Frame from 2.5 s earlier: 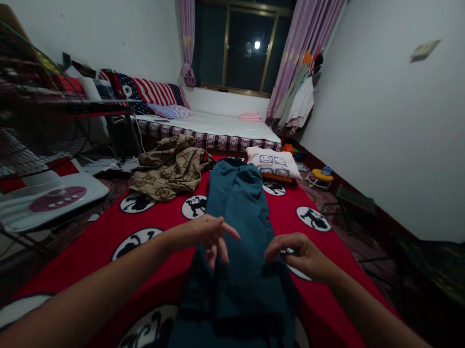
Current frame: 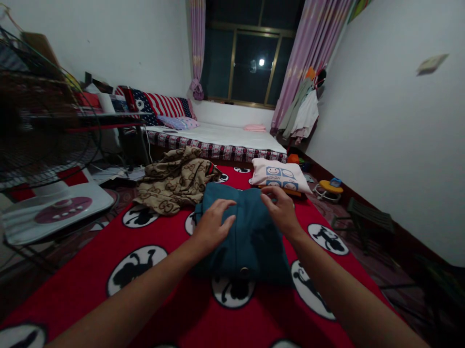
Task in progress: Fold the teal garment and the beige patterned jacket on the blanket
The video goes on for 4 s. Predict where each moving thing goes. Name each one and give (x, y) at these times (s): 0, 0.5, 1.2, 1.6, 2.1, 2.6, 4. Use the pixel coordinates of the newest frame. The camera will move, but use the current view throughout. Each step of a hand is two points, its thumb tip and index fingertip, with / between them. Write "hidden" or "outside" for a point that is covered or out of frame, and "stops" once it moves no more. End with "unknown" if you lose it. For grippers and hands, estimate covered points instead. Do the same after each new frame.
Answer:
left hand: (231, 215)/(234, 203) (230, 211)/(230, 201) (234, 215)/(230, 201) (237, 209)/(238, 200) (237, 218)/(237, 208) (229, 218)/(227, 198) (236, 217)/(231, 199)
right hand: (261, 196)/(260, 193) (245, 204)/(244, 189) (252, 191)/(249, 190) (239, 198)/(236, 196) (261, 195)/(262, 195) (246, 215)/(242, 202) (266, 192)/(267, 195)

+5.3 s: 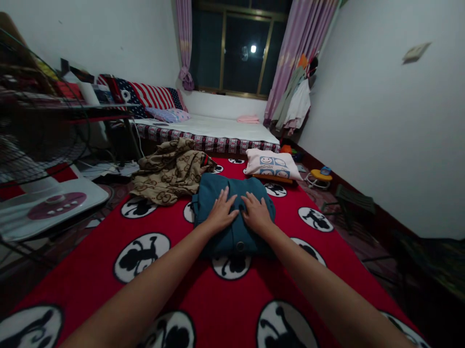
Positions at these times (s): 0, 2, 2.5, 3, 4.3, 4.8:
teal garment: (234, 213) (244, 203) (242, 210) (218, 172) (248, 224) (249, 220)
left hand: (238, 212)/(238, 197) (238, 251)/(246, 252) (234, 245)/(213, 215) (204, 196)/(194, 173) (224, 190)/(215, 194) (214, 187)/(209, 177)
right hand: (241, 210)/(240, 199) (211, 215)/(218, 204) (237, 203)/(236, 196) (232, 152)/(233, 146) (254, 194)/(254, 191) (248, 231)/(249, 231)

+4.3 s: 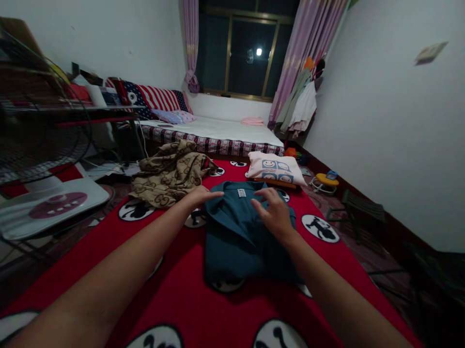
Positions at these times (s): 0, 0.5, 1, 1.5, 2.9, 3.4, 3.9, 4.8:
left hand: (223, 195)/(214, 199) (214, 191)/(209, 181) (245, 208)/(239, 197) (227, 244)/(223, 236) (195, 228)/(205, 226) (217, 207)/(213, 204) (211, 202)/(209, 188) (245, 205)/(243, 196)
right hand: (253, 201)/(254, 197) (246, 241)/(247, 240) (265, 214)/(266, 202) (271, 214)/(270, 208) (221, 207)/(226, 196) (238, 203)/(237, 195) (231, 206)/(233, 194) (263, 209)/(271, 199)

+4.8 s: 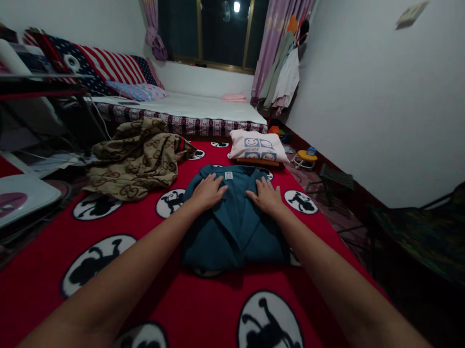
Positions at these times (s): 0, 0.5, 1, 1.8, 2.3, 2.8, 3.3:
left hand: (228, 188)/(225, 178) (235, 199)/(231, 186) (234, 236)/(233, 213) (195, 205)/(186, 193) (204, 218)/(197, 194) (202, 223)/(195, 198) (201, 224)/(191, 200)
right hand: (246, 190)/(255, 179) (242, 200)/(246, 185) (241, 232)/(240, 211) (277, 208)/(282, 202) (269, 209)/(278, 194) (270, 209)/(274, 194) (271, 211)/(274, 196)

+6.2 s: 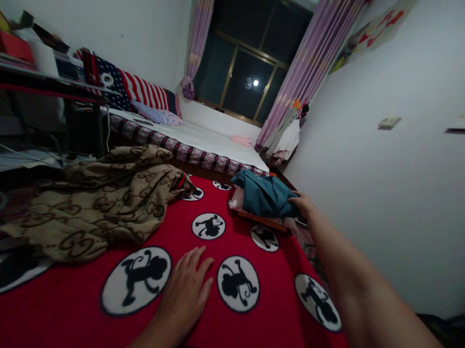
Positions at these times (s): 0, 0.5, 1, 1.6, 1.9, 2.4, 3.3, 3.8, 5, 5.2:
teal garment: (266, 194) (258, 196) (266, 194) (260, 196) (262, 198) (263, 196) (286, 231) stops
beige patterned jacket: (105, 201) (105, 201) (105, 201) (105, 201) (105, 201) (105, 201) (105, 201) (105, 201) (131, 197) (145, 166)
left hand: (205, 277)/(213, 261) (206, 277)/(213, 261) (206, 276)/(213, 261) (206, 276)/(213, 261) (207, 276)/(213, 261) (206, 275)/(213, 261) (203, 276)/(211, 261) (169, 250)/(181, 231) (142, 187)/(137, 180) (149, 127)/(135, 103)
right hand: (286, 201)/(287, 195) (276, 208)/(272, 196) (254, 187)/(256, 186) (281, 221)/(283, 205) (286, 222)/(282, 216) (270, 204)/(273, 203) (206, 302)/(202, 280) (214, 292)/(205, 285) (214, 290)/(203, 292) (215, 284)/(211, 278)

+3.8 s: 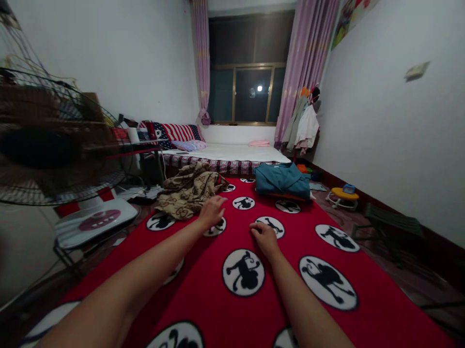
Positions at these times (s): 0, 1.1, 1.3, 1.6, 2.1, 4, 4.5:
beige patterned jacket: (189, 190) (197, 189) (204, 167) (210, 204) (207, 225) (251, 253) (240, 239)
left hand: (223, 209)/(227, 201) (201, 184)/(197, 181) (201, 149)/(194, 141) (200, 227)/(210, 216) (222, 192)/(202, 180) (196, 268)/(204, 237) (179, 156)/(177, 141)
right hand: (253, 229)/(248, 228) (253, 229)/(247, 230) (252, 223)/(250, 222) (292, 214)/(281, 216) (257, 220)/(254, 217) (270, 240)/(266, 212) (292, 217)/(272, 212)

